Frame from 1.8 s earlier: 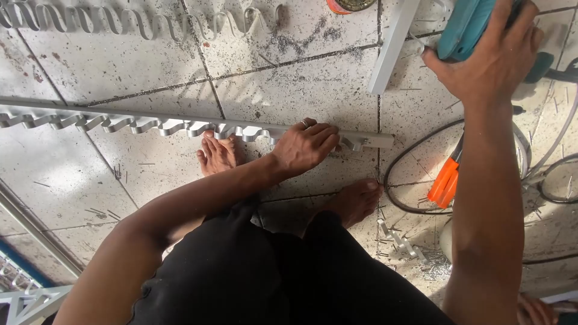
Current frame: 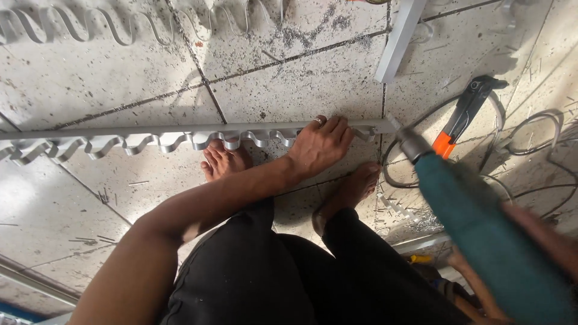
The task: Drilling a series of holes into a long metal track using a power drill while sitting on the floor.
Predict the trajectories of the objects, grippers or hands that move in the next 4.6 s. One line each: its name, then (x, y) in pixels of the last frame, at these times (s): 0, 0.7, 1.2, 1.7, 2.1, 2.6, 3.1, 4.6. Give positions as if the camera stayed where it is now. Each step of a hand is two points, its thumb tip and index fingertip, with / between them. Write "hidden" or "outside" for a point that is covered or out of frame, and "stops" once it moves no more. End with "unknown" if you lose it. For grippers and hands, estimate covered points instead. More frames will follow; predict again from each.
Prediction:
teal power drill: hidden (401, 220) (400, 220) (396, 218) (389, 210) (392, 207) (392, 205) (396, 202)

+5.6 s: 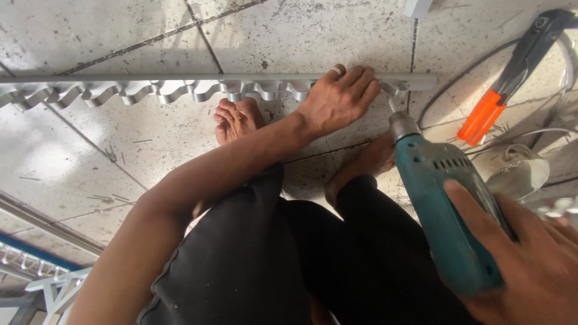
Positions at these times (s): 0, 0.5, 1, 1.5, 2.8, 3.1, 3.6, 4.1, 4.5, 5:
teal power drill: (443, 203) (446, 230) (435, 209) (418, 195) (408, 173) (406, 168) (409, 164) (405, 169) (405, 170) (414, 163)
left hand: (369, 82)/(369, 82) (316, 85)/(326, 66) (330, 82)/(331, 70) (336, 83)/(340, 76) (343, 88)/(347, 77) (345, 88)/(347, 78) (346, 87)/(348, 77) stops
right hand: (462, 275)/(456, 185) (456, 284)/(469, 215) (450, 285)/(446, 199) (451, 275)/(426, 190) (426, 242)/(408, 157) (430, 214)/(404, 152) (435, 214)/(405, 148) (436, 200)/(400, 149) (431, 208)/(401, 151) (437, 231)/(409, 147)

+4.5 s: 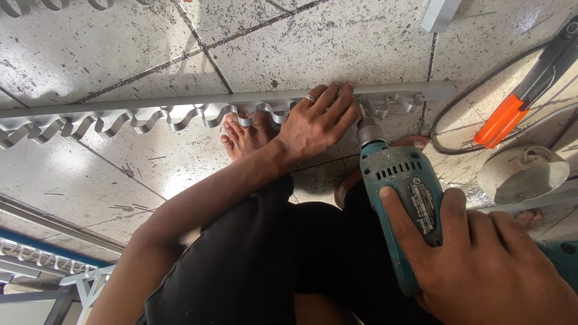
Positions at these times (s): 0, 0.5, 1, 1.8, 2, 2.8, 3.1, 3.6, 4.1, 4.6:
teal power drill: (401, 202) (412, 191) (437, 218) (409, 192) (408, 191) (381, 199) (377, 199) (382, 197) (389, 196) (390, 195)
long metal track with wavy strip: (177, 109) (181, 105) (180, 99) (164, 107) (164, 108) (166, 110) (163, 110) stops
left hand: (349, 108)/(352, 99) (347, 106)/(354, 97) (326, 92)/(330, 80) (317, 102)/(324, 88) (316, 101)/(324, 88) (316, 103)/(325, 90) stops
right hand: (424, 241)/(397, 184) (430, 259)/(408, 177) (479, 272)/(441, 217) (437, 269)/(413, 185) (435, 266)/(411, 182) (409, 222)/(374, 183) (403, 218)/(369, 182) (412, 237)/(373, 181) (416, 251)/(378, 183) (413, 255)/(379, 182)

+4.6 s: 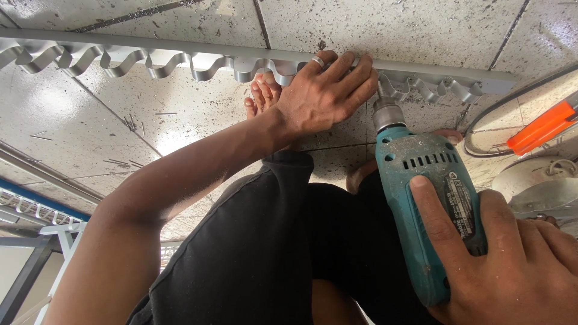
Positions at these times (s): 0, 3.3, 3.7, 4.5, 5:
teal power drill: (428, 197) (512, 221) (454, 200) (453, 196) (446, 194)
long metal track with wavy strip: (177, 57) (205, 54) (192, 60) (193, 63) (197, 60)
right hand: (439, 263)/(423, 181) (541, 236)/(527, 249) (465, 277)/(472, 192) (461, 256)/(468, 186) (457, 253)/(450, 180)

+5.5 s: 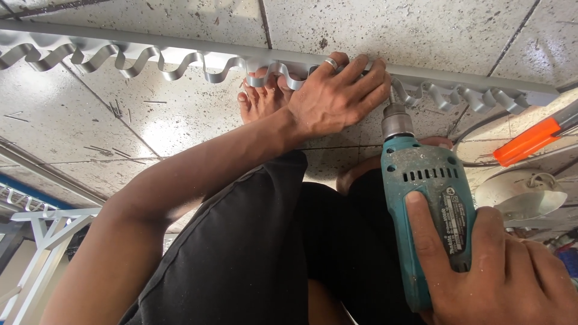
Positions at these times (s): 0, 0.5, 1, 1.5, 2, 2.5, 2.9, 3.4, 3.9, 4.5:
teal power drill: (426, 208) (423, 205) (421, 204) (438, 226) (437, 235) (447, 239) (464, 236) (452, 203) (452, 200) (450, 194)
long metal track with wavy strip: (192, 57) (195, 52) (193, 53) (185, 46) (269, 49) (301, 67) (328, 54) (305, 58) stops
left hand: (368, 84)/(382, 75) (370, 82)/(385, 74) (369, 84)/(387, 73) (363, 71)/(379, 63) (329, 46)/(320, 46) (368, 51)/(359, 53) (379, 65)/(383, 38) (365, 64)/(383, 46) (366, 61)/(384, 46) (364, 56)/(384, 45)
right hand: (457, 236)/(420, 190) (481, 211)/(409, 181) (452, 228)/(419, 184) (470, 280)/(441, 222) (439, 321)/(452, 229) (446, 314)/(463, 232) (442, 293)/(483, 223) (438, 263)/(469, 183) (436, 278)/(458, 184) (439, 256)/(470, 176)

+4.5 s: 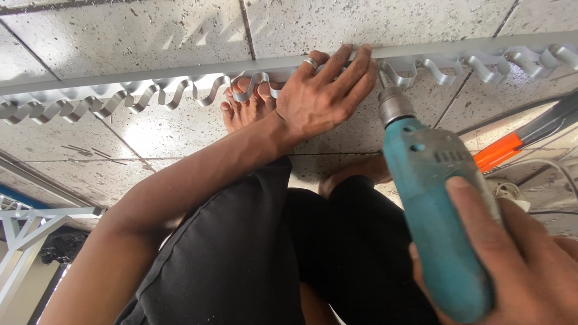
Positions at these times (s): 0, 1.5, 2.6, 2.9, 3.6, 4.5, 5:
teal power drill: (439, 200) (440, 201) (451, 223) (444, 230) (417, 201) (404, 196) (394, 194)
left hand: (352, 68)/(370, 59) (355, 71)/(372, 58) (349, 67)/(360, 54) (326, 77)/(327, 50) (323, 80)/(334, 62) stops
right hand: (432, 261)/(456, 183) (436, 259)/(459, 183) (442, 281)/(469, 206) (438, 290)/(456, 210) (424, 266)/(433, 182) (412, 268)/(411, 185) (423, 262)/(392, 180)

